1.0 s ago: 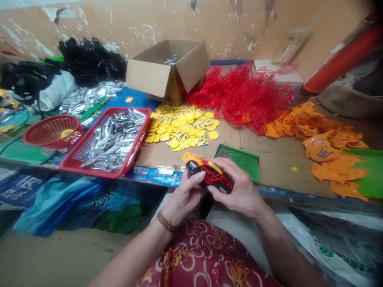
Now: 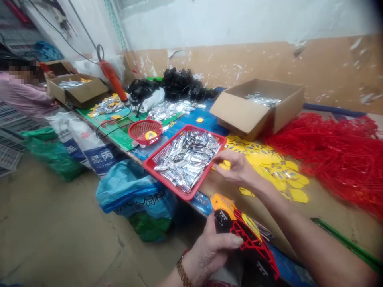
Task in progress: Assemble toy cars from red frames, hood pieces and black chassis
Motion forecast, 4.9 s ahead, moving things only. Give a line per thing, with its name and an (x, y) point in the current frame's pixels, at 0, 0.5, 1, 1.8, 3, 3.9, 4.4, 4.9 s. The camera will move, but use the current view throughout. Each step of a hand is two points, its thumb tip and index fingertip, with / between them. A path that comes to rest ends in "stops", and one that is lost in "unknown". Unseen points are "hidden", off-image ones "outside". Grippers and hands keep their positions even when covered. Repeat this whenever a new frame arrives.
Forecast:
toy car with red frame and orange hood: (244, 238) (229, 227) (232, 227) (229, 216) (266, 234) (263, 242) (213, 212) (219, 216)
chrome side trim piece: hidden hidden (202, 159) (225, 169) (284, 259) (288, 226) (262, 205) (262, 205)
left hand: (244, 246)/(236, 209) (229, 235)/(223, 200) (231, 232)/(222, 199) (227, 218)/(221, 195) (280, 246)/(263, 223) (260, 237)/(248, 215) (215, 216)/(209, 193) (223, 219)/(215, 193)
right hand: (215, 165)/(212, 165) (196, 164)/(198, 160) (202, 164)/(199, 164) (226, 167)/(228, 174) (302, 272)/(281, 256) (292, 238)/(293, 234) (265, 226)/(262, 217) (264, 230)/(264, 227)

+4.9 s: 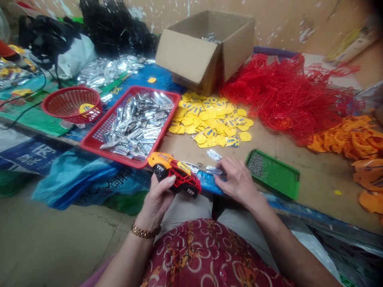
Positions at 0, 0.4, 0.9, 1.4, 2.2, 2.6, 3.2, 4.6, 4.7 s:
toy car with red frame and orange hood: (175, 175) (195, 170) (199, 173) (199, 174) (204, 176) (203, 176) (203, 176) (212, 178) (210, 179)
chrome side trim piece: (213, 170) (215, 170) (210, 177) (208, 177) (209, 177) (206, 173) (205, 173) (214, 181) (212, 181)
left hand: (176, 176)/(171, 156) (200, 179)/(189, 160) (207, 182)/(192, 161) (206, 180)/(197, 164) (206, 175)/(199, 166) (204, 171)/(198, 164) (209, 173)/(200, 166) (217, 182)/(207, 172) (216, 181)/(207, 171)
right hand: (218, 173)/(217, 172) (217, 176)/(215, 170) (213, 182)/(208, 179) (212, 183)/(209, 181) (211, 184)/(211, 181) (218, 186)/(215, 182) (217, 188)/(213, 186) (218, 188)/(218, 180) (215, 192)/(217, 180)

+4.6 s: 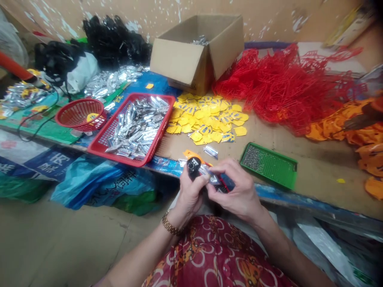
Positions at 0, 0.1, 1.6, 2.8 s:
toy car with red frame and orange hood: (205, 172) (203, 174) (218, 186) (229, 185)
chrome side trim piece: (209, 175) (207, 176) (217, 183) (231, 185)
left hand: (210, 176)/(201, 167) (209, 174)/(201, 166) (217, 181)/(219, 174) (234, 184)/(226, 177)

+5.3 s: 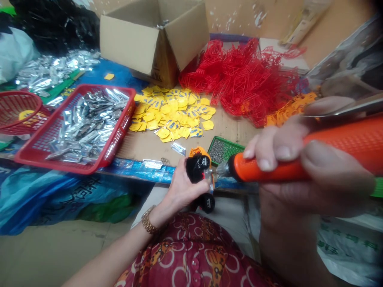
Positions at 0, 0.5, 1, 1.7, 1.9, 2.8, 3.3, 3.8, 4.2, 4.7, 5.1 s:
toy car with red frame and orange hood: (200, 179) (200, 181) (198, 178) (196, 173) stops
orange electric screwdriver: (317, 153) (313, 169) (329, 150) (348, 114) (346, 115) (345, 114) (346, 112) (329, 156) (327, 170) (324, 170) (327, 171)
chrome side trim piece: (209, 179) (207, 181) (204, 175) (198, 167) (198, 168) (200, 168) (199, 168) (199, 169) (203, 170) stops
right hand: (301, 126)/(318, 121) (273, 155)/(304, 162) (323, 134)/(328, 154) (268, 128)/(278, 117) (266, 129)/(278, 117) (260, 127)/(273, 121) (265, 126)/(273, 126) (349, 136)/(339, 159) (300, 136)/(311, 187) (283, 152)/(299, 183) (283, 156)/(293, 185)

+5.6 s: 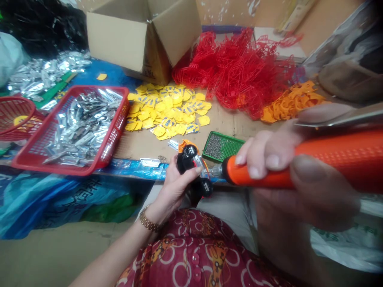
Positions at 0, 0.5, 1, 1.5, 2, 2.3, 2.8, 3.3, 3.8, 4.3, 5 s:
toy car with red frame and orange hood: (194, 169) (196, 168) (195, 169) (196, 169) (197, 169) (196, 169) (188, 169) (216, 178) (229, 160) (216, 162) (200, 165)
orange electric screwdriver: hidden (320, 161) hidden hidden hidden hidden (355, 133) hidden outside outside (329, 95)
chrome side trim piece: (199, 166) (199, 165) (198, 166) (200, 167) (200, 166) (199, 167) (190, 165) (214, 194) (224, 176) (214, 170) (203, 162)
left hand: (202, 168)/(190, 158) (202, 168)/(191, 156) (200, 170)/(190, 156) (205, 171)/(191, 150) (206, 174)/(191, 150) (204, 174)/(185, 146) (192, 170)/(179, 142) (208, 198)/(233, 152) (215, 180)/(241, 142) unknown

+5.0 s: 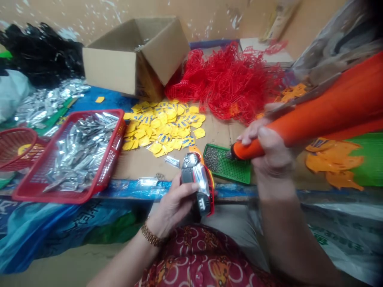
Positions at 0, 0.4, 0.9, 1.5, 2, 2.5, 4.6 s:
toy car with red frame and orange hood: (198, 183) (197, 186) (199, 187) (195, 187) (188, 188) (187, 189) (185, 199)
orange electric screwdriver: (317, 113) (321, 118) (361, 102) (323, 101) (323, 112) (347, 107) (306, 101)
chrome side trim piece: (201, 179) (202, 182) (202, 185) (201, 185) (184, 183) (188, 187) (189, 203)
left hand: (202, 184)/(198, 173) (202, 186)/(198, 173) (203, 192)/(199, 176) (202, 189)/(190, 163) (182, 187)/(197, 168) (188, 191)/(197, 180) (191, 216)/(199, 187)
right hand: (258, 127)/(271, 109) (262, 132)/(275, 112) (263, 127)/(274, 110) (249, 124)/(258, 117) (262, 127)/(272, 108) (263, 128)/(274, 113) (242, 122)/(250, 121)

